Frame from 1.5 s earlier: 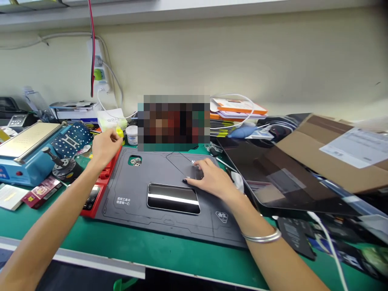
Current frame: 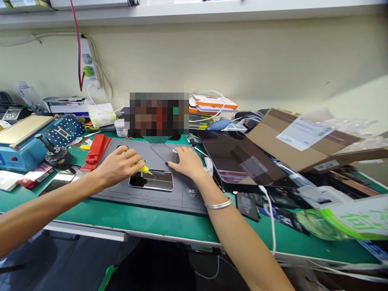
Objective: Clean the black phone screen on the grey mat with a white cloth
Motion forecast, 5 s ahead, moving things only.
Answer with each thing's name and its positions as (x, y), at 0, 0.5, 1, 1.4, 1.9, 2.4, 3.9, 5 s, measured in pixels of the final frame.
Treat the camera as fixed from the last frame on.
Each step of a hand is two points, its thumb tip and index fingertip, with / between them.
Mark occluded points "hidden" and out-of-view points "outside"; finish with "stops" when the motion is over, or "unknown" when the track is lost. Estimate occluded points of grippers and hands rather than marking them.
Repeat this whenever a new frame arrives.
small yellow squeeze bottle: (143, 168) (128, 148) (107, 126) stops
white cleaning cloth: (209, 165) (209, 165) (209, 165) (209, 165) (198, 168) (159, 172) (134, 175) (138, 172)
left hand: (137, 162)/(142, 167) (122, 152)/(128, 144) (110, 132)/(105, 126) (121, 141)/(118, 133) (136, 185)/(136, 163) (131, 187)/(135, 160) (125, 190)/(134, 160) (125, 187)/(135, 161)
right hand: (169, 162)/(174, 153) (169, 162)/(174, 153) (169, 162)/(173, 153) (198, 159)/(195, 154) (204, 163)/(200, 160) (173, 168)/(171, 169) (121, 214)/(136, 176) (122, 213)/(133, 175)

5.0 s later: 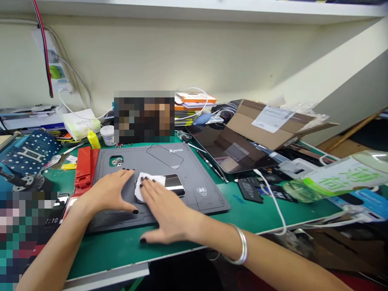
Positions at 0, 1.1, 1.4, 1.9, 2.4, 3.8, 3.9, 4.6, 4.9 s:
white cleaning cloth: (147, 187) (157, 182) (156, 187) (167, 180) (170, 181) (152, 191) (152, 187) (147, 183) (148, 191)
right hand: (140, 244)/(139, 190) (146, 236)/(147, 188) (152, 241)/(150, 191) (158, 234)/(157, 188) (162, 232)/(159, 187) (149, 240)/(148, 191) (146, 240)/(146, 191) (139, 236)/(139, 186) (144, 239)/(142, 190)

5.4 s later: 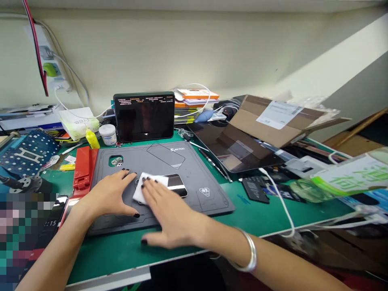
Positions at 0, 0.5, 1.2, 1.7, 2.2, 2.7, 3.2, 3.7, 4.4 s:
white cleaning cloth: (149, 187) (157, 179) (144, 192) (154, 180) (141, 196) (150, 196) (151, 193) stops
left hand: (134, 211)/(135, 174) (134, 211)/(134, 174) (133, 209)/(135, 174) (134, 210)/(135, 174) (136, 211)/(136, 174) (138, 189)/(141, 175) (143, 197)/(153, 194) (148, 201)/(154, 196) (147, 199)/(151, 192)
right hand: (143, 240)/(142, 188) (147, 239)/(144, 189) (139, 242)/(138, 190) (142, 239)/(142, 190) (144, 231)/(135, 196) (164, 137)/(164, 122) (174, 138)/(171, 132) (166, 143)/(167, 133) (166, 140)/(169, 126)

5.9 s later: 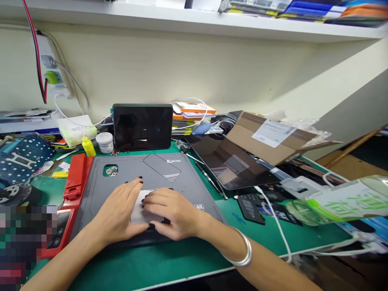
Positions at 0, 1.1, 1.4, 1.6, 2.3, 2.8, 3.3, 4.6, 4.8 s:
white cleaning cloth: (142, 207) (145, 200) (141, 205) (147, 203) (140, 202) (143, 199) (143, 201) (147, 194) (142, 202)
left hand: (146, 221)/(145, 187) (123, 190)/(127, 190) (123, 207)/(130, 196) (125, 216)/(131, 195) (129, 222)/(132, 193) stops
right hand: (153, 221)/(144, 213) (141, 241)/(138, 203) (141, 249)/(135, 210) (142, 238)/(138, 210) (137, 242)/(135, 206) (137, 239)/(135, 203) (134, 248)/(135, 205) (137, 253)/(136, 207) (137, 256)/(131, 209)

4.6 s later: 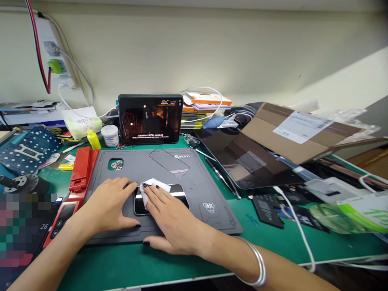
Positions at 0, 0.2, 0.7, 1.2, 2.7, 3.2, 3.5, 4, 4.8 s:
white cleaning cloth: (152, 190) (147, 197) (143, 200) (148, 192) (144, 201) (152, 188) (154, 187) (146, 200) (160, 187)
right hand: (141, 249)/(140, 203) (141, 252)/(136, 204) (139, 257)/(134, 207) (139, 253)/(137, 204) (143, 258)/(137, 207) (145, 247)/(141, 202) (145, 246)/(142, 202) (146, 258)/(139, 208) (148, 244)/(146, 200)

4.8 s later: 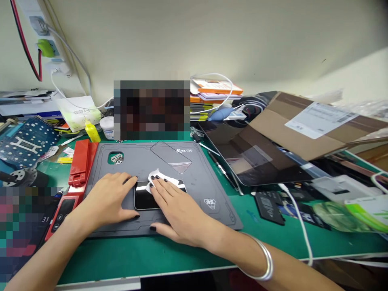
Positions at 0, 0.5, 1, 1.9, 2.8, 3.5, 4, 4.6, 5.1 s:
white cleaning cloth: (160, 182) (149, 197) (168, 181) (166, 185) (168, 181) (154, 195) (144, 190) (161, 187) (143, 192)
left hand: (134, 210)/(138, 182) (134, 207)/(137, 182) (134, 209)/(137, 181) (135, 209)/(137, 181) (135, 206)/(136, 180) (137, 217)/(138, 177) (139, 209)/(137, 170) (135, 212)/(137, 177) (130, 205)/(136, 179)
right hand: (147, 237)/(146, 195) (146, 252)/(141, 202) (148, 234)/(151, 191) (149, 235)/(154, 192) (153, 218)/(158, 182) (135, 267)/(142, 204) (122, 248)/(132, 194) (139, 245)/(147, 192) (122, 254)/(131, 197)

